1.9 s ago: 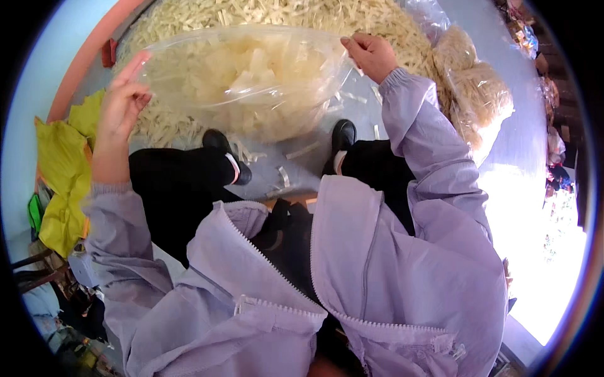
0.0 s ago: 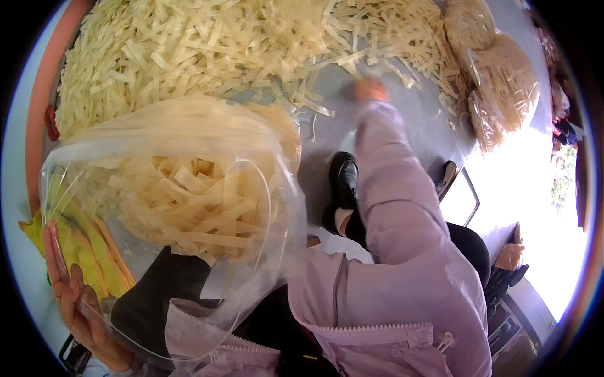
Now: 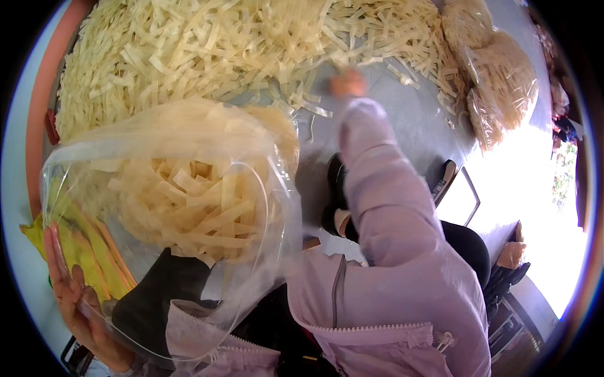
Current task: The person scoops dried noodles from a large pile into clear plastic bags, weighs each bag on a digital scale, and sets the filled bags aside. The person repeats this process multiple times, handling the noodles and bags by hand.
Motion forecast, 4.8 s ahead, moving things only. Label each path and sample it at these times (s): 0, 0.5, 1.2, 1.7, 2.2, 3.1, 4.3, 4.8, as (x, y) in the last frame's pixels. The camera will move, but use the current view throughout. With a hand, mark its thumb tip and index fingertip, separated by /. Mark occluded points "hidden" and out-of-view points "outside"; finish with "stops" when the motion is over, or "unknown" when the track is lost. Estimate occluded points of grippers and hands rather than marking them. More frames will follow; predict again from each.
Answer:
clear plastic bag of noodles: (184, 203) (182, 186) (206, 166) (367, 56) (375, 63) (376, 61) (425, 64) (435, 70)
left hand: (80, 294)/(55, 251) (92, 313)/(81, 286) (89, 305)/(51, 230) unknown
right hand: (332, 80)/(340, 69) (417, 163)/(428, 170) (284, 121)/(295, 118) (518, 89)/(508, 95) (441, 122)/(443, 107) (461, 89)/(455, 80) (542, 123)/(536, 129) (549, 138)/(546, 137)

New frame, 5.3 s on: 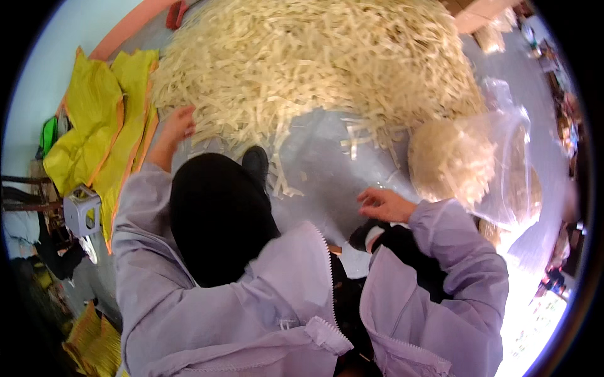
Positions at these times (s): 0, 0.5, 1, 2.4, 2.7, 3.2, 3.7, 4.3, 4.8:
clear plastic bag of noodles: (462, 165) (462, 165) (462, 165) (462, 165) (478, 172) (460, 149) stops
bunch of dried noodles: hidden hidden (267, 102) (538, 171) hidden hidden hidden hidden hidden
small wooden stool: (335, 251) (335, 251) (335, 251) (335, 251) (335, 251) (299, 242) (326, 227) hidden hidden
left hand: (192, 119)/(194, 110) (199, 126)/(200, 132) (251, 77)/(257, 82) (533, 173)/(530, 156) (518, 147)/(518, 136) (253, 100)/(266, 87) (271, 80)/(288, 79) (154, 100)/(160, 106) (188, 65)/(195, 69)
right hand: (362, 209)/(361, 199) (295, 142)/(299, 147) (279, 69)/(278, 77) (546, 177)/(543, 162) (541, 178)/(543, 167) (308, 259)/(301, 251) (302, 253)/(299, 249) (308, 203)/(305, 203) (308, 46)/(322, 45)

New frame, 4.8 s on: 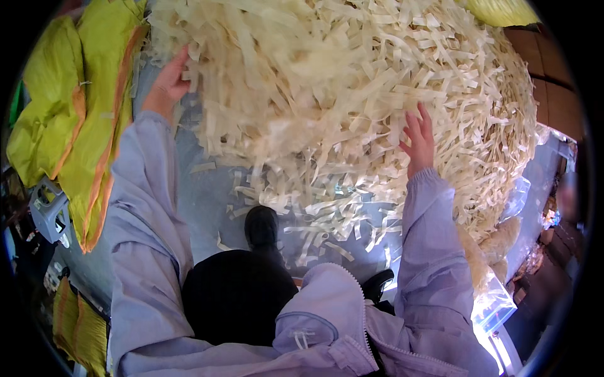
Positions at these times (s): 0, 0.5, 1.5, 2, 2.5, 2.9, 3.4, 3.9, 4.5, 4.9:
clear plastic bag of noodles: (483, 283) (483, 283) (483, 283) (483, 283) (465, 292) (463, 280) (463, 271) (462, 270) (458, 268) (464, 274)
bunch of dried noodles: (283, 94) (338, 116) (515, 348) (482, 301) (481, 300) (481, 301) (481, 303) hidden hidden hidden
left hand: (188, 45)/(197, 50) (326, 110)/(325, 107) unknown
right hand: (408, 115)/(417, 108) (391, 123)/(382, 106) unknown

